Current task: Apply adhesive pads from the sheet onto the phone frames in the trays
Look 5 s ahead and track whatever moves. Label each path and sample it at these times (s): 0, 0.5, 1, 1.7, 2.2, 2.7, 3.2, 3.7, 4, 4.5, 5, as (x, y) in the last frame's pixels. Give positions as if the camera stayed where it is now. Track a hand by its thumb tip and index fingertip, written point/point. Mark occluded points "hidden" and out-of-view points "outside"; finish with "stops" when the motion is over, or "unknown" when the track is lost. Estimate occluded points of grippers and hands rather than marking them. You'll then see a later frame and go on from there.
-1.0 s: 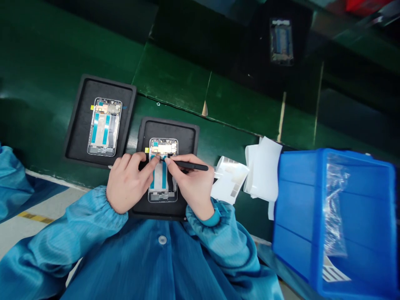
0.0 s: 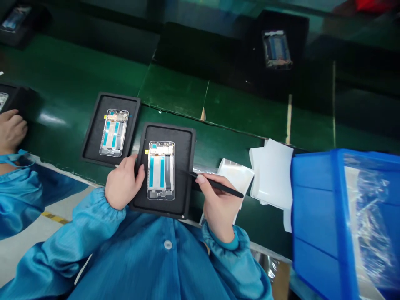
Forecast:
black tweezers: (219, 186) (244, 201) (271, 213) (272, 225) (276, 215) (263, 208) (264, 208) (242, 183) (195, 154) (182, 143) (182, 141)
black tray with phone frame: (164, 170) (122, 135) (114, 128) (110, 121) stops
clear film with black adhesive strips: (201, 178) (201, 178) (201, 178) (203, 180) (212, 184) (211, 187) (212, 186) (203, 176) stops
left hand: (141, 165)/(137, 154) (98, 131)/(93, 123) (139, 106)/(134, 100) (210, 178)/(210, 168) (221, 177)/(216, 176) (218, 180)/(210, 179) (217, 178)/(208, 179) (170, 168)/(170, 161) (150, 160)/(152, 149) (155, 157)/(156, 142) (155, 158)/(155, 142)
right hand: (199, 175)/(202, 173) (220, 191)/(221, 188) (250, 201)/(247, 199) (252, 213)/(251, 212) (249, 200)/(258, 198) (239, 196)/(251, 195) (238, 194)/(249, 194) (218, 175)/(220, 173) (173, 149)/(178, 149) (165, 140)/(169, 140) (165, 139)/(168, 140)

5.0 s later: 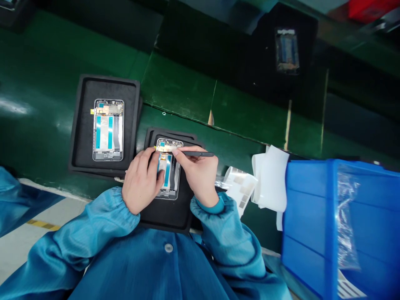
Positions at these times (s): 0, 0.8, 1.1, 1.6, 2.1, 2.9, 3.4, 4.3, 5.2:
black tweezers: (194, 153) (192, 153) (191, 152) (295, 209) (277, 235) (279, 228) (291, 236) (253, 221) (201, 167)
white sheet of gray adhesive pads: (238, 190) (238, 190) (238, 190) (238, 190) (236, 209) (235, 208) (235, 208) (241, 199) (241, 199)
small gray adhesive pad: hidden hidden hidden hidden hidden (249, 209) (251, 212) (207, 205) (172, 162)
left hand: (161, 170)/(161, 152) (162, 170)/(162, 152) (161, 170)/(164, 151) (172, 174)/(174, 152) (247, 212)/(243, 202) (244, 211)/(251, 200) (244, 212)/(253, 200) (209, 201)/(206, 203) (148, 194)/(147, 180)
right hand: (173, 150)/(177, 150) (173, 150)/(176, 149) (172, 150)/(175, 149) (269, 191)/(275, 188) (256, 222)/(262, 221) (260, 216)/(264, 214) (268, 219)/(274, 219) (223, 211)/(231, 209) (178, 163)/(182, 163)

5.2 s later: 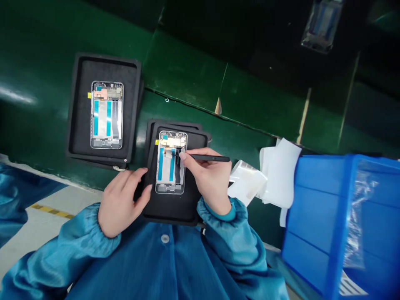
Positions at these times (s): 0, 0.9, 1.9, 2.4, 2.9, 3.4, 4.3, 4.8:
black tweezers: (205, 157) (200, 156) (214, 164) (234, 200) (252, 219) (235, 207) (194, 159) (197, 163)
black tray with phone frame: (176, 173) (176, 173) (176, 173) (177, 181) (180, 184) (182, 185) (173, 175) (173, 176)
left hand: (147, 184)/(146, 170) (161, 168)/(160, 151) (166, 169)/(169, 149) (157, 165)/(151, 148) (157, 164)/(151, 157) (160, 159)/(157, 155) (155, 158)/(159, 149) (155, 159)/(162, 144)
right hand: (179, 153)/(184, 153) (177, 151)/(181, 150) (188, 156)/(193, 154) (207, 188)/(210, 185) (228, 206)/(230, 203) (210, 199)/(211, 195) (176, 155)/(179, 150) (176, 156)/(179, 153)

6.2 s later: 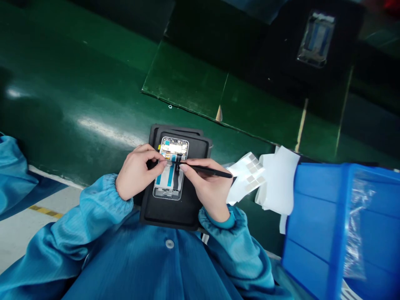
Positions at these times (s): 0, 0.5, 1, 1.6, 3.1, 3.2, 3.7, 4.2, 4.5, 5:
black tweezers: (206, 170) (205, 169) (205, 170) (201, 169) (199, 160) stops
left hand: (164, 161)/(165, 162) (164, 162)/(165, 164) (162, 162)/(162, 165) (161, 164)/(162, 167) (159, 161)/(166, 156) (160, 163)/(167, 157) (159, 167)/(166, 159) stops
right hand: (181, 164)/(185, 161) (181, 165)/(185, 161) (181, 165)/(186, 161) (177, 167)/(182, 163) (176, 156)/(181, 155) stops

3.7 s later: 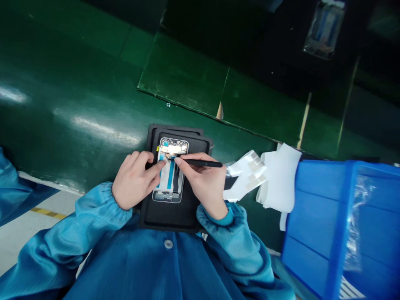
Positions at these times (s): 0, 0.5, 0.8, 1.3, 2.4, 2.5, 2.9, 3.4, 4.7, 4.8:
black tweezers: (199, 163) (201, 162) (200, 162) (199, 162) (207, 164) (210, 166) (214, 171) (233, 189) (275, 233) (273, 232)
black tray with phone frame: (174, 179) (174, 179) (174, 179) (174, 179) (174, 179) (174, 179) (174, 179) (172, 181) (99, 137) (99, 137)
white sheet of gray adhesive pads: (244, 176) (244, 176) (244, 176) (244, 176) (244, 176) (244, 176) (244, 176) (244, 176) (241, 186) (233, 184)
clear film with black adhesive strips: (231, 179) (231, 179) (231, 179) (231, 179) (231, 179) (231, 179) (231, 179) hidden (216, 171) (210, 171)
left hand: (157, 170)/(165, 161) (156, 168)/(162, 159) (156, 168)/(162, 158) (156, 169)/(166, 159) (162, 167)/(167, 158) (161, 167)/(169, 157) (162, 170)/(166, 164) (155, 165)/(147, 155) (229, 209)/(237, 199) (227, 209)/(239, 195)
right hand: (176, 157)/(180, 157) (176, 159)/(181, 157) (176, 157)/(181, 157) (176, 157)/(181, 157) (183, 157)/(188, 156) (185, 158)/(190, 156) (189, 163)/(193, 161) (204, 178)/(209, 175) (255, 220)/(258, 218) (255, 220)/(257, 217)

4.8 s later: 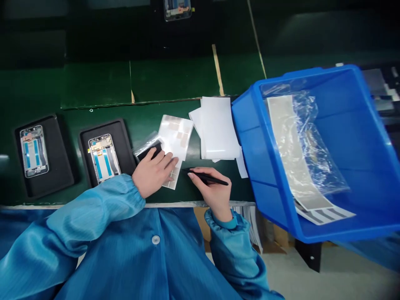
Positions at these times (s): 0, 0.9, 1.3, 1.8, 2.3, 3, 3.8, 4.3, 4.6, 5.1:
black tweezers: (207, 178) (202, 176) (207, 176) (195, 182) (140, 171) (118, 145) stops
small gray adhesive pad: hidden (179, 171) (179, 171) (161, 178) (121, 178) (105, 153) (106, 152) (107, 152) (107, 152) (110, 153)
left hand: (172, 175)/(178, 159) (177, 178)/(177, 157) (177, 178)/(178, 157) (153, 176)/(156, 176) (112, 175)/(113, 177) (103, 170)/(102, 158) (105, 170)/(98, 155) (105, 170)/(98, 155) (105, 171)/(98, 155) (106, 170)/(104, 153)
right hand: (190, 174)/(193, 171) (188, 173)/(189, 170) (189, 173)/(192, 171) (171, 181)/(175, 177) (125, 176)/(128, 171) (104, 149)/(111, 146) stops

